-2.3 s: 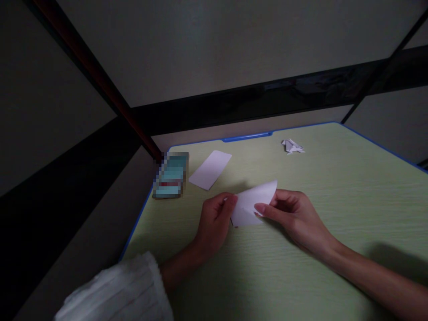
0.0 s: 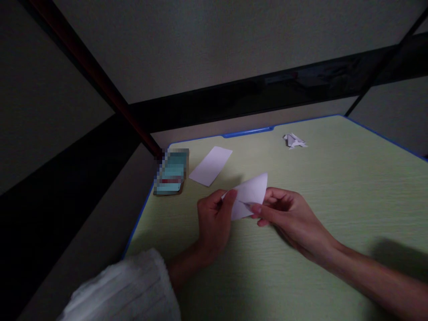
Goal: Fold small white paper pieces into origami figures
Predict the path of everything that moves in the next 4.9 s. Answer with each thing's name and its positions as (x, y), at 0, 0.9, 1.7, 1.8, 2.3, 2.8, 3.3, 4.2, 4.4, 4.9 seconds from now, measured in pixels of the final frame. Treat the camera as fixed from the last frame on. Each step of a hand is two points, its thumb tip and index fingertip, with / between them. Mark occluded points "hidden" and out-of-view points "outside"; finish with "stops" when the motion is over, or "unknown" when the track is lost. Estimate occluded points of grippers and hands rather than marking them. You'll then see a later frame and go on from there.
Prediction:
white origami paper: (246, 196) (249, 195) (248, 196) (247, 196) (251, 200) (249, 198) (250, 201) (276, 263) stops
left hand: (235, 190)/(233, 210) (240, 193)/(241, 205) (243, 194)/(243, 205) (242, 194)/(240, 206) (246, 197)/(245, 207) (244, 194)/(243, 203) (245, 193)/(242, 207) (269, 246)/(257, 255) (269, 246)/(256, 256) (272, 248)/(260, 257)
right hand: (249, 210)/(253, 208) (254, 203)/(258, 206) (252, 210)/(259, 212) (253, 207)/(262, 207) (255, 206)/(263, 201) (258, 196)/(265, 202) (258, 198)/(271, 196) (262, 235)/(269, 246) (259, 235)/(267, 246) (263, 227)/(272, 244)

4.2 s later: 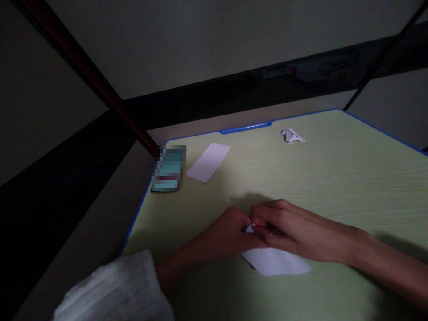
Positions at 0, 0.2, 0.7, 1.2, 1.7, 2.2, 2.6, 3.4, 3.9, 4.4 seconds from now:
white origami paper: (273, 259) (272, 258) (271, 258) (267, 257) (268, 255) (261, 234) (254, 215) (253, 217) (246, 208) (222, 185)
left hand: (266, 242)/(253, 250) (266, 242)/(252, 252) (269, 243)/(257, 252) (270, 244)/(257, 251) (268, 240)/(263, 248) (262, 219)/(250, 232) (252, 202)/(244, 218) (255, 203)/(252, 216) (236, 189)/(226, 210) (206, 177)/(206, 197)
right hand: (259, 231)/(265, 241) (256, 231)/(263, 242) (259, 223)/(268, 239) (260, 220)/(265, 237) (260, 222)/(271, 234) (251, 210)/(262, 222) (251, 201)/(262, 217) (252, 203)/(263, 220) (258, 200)/(273, 218) (267, 184)/(276, 194)

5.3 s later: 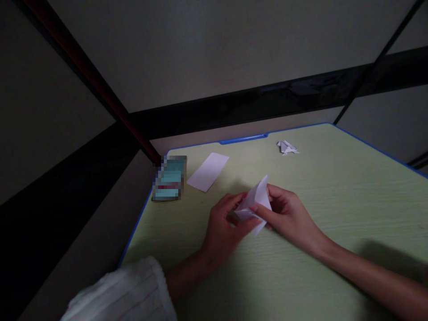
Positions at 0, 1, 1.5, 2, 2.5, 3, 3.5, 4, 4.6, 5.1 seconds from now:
white origami paper: (255, 205) (258, 207) (258, 210) (255, 215) (255, 217) (255, 218) (247, 211) (245, 209) (252, 219) (247, 225)
left hand: (258, 218)/(251, 196) (232, 198)/(246, 202) (250, 208)/(246, 210) (245, 203)/(235, 218) (238, 198)/(247, 214) (242, 211)/(253, 203) (234, 204)/(244, 196) (239, 202)/(235, 191) (248, 208)/(248, 202) (252, 214)/(248, 208)
right hand: (248, 206)/(258, 209) (245, 208)/(248, 216) (247, 212)/(252, 225) (246, 212)/(247, 218) (245, 206)/(251, 213) (246, 215)/(252, 214) (244, 217)/(247, 207) (263, 200)/(253, 203) (248, 205)/(252, 217) (245, 213)/(252, 226)

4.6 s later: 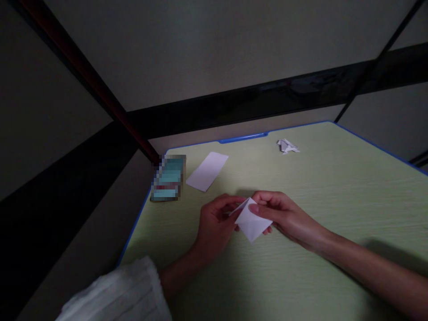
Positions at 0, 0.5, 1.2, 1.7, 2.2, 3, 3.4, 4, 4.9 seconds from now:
white origami paper: (252, 219) (247, 225) (244, 216) (245, 218) (244, 216) (250, 210) (254, 214) (259, 224) (248, 219)
left hand: (248, 209)/(247, 202) (252, 214)/(248, 208) (250, 210)/(243, 203) (249, 211)/(240, 203) (249, 209)/(236, 200) (244, 203)/(242, 200) (255, 218)/(246, 204) (256, 215)/(246, 220) (247, 205)/(242, 221)
right hand: (248, 205)/(252, 217) (245, 213)/(251, 227) (247, 207)/(252, 214) (246, 209)/(251, 213) (245, 207)/(251, 209) (251, 198)/(252, 203) (247, 206)/(252, 215) (250, 205)/(260, 217) (245, 210)/(255, 223)

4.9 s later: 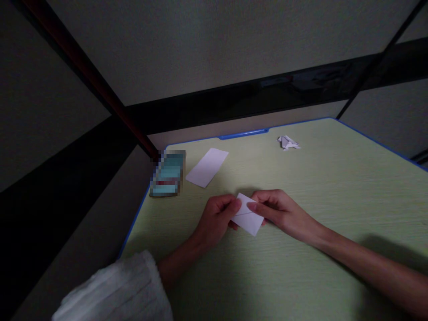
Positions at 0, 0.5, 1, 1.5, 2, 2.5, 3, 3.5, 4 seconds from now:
white origami paper: (248, 214) (252, 211) (255, 220) (246, 200) (247, 201) (261, 213) (260, 229) (248, 197) (239, 200)
left hand: (247, 200)/(241, 216) (243, 197)/(228, 215) (262, 227)/(249, 236) (252, 205)/(247, 218) (254, 214)/(249, 219) (260, 225)/(248, 233) (255, 212)/(242, 227) (240, 195)/(237, 205) (238, 194)/(242, 198)
right hand: (245, 204)/(255, 218) (257, 198)/(279, 217) (253, 202)/(273, 216) (247, 211)/(257, 223) (252, 210)/(260, 227) (257, 190)/(271, 206) (252, 205)/(271, 215) (252, 195)/(255, 199) (250, 223)/(246, 185)

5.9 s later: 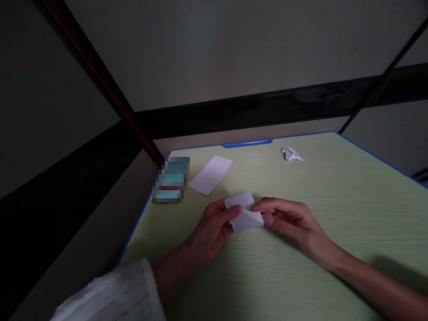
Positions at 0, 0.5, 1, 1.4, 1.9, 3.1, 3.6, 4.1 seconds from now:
white origami paper: (244, 212) (246, 216) (251, 224) (252, 224) (251, 224) (251, 231) (248, 224) (256, 234)
left hand: (244, 205)/(245, 203) (248, 212)/(247, 214) (251, 219)/(246, 225) (256, 222)/(253, 231) (257, 224)/(254, 231) (257, 227)/(254, 233) (254, 220)/(259, 229) (262, 233)/(259, 241)
right hand: (261, 217)/(251, 212) (256, 221)/(250, 220) (254, 217)/(258, 220) (252, 219)/(255, 218) (252, 217)/(260, 218) (250, 219)/(259, 235) (252, 213)/(257, 231) (258, 213)/(272, 236)

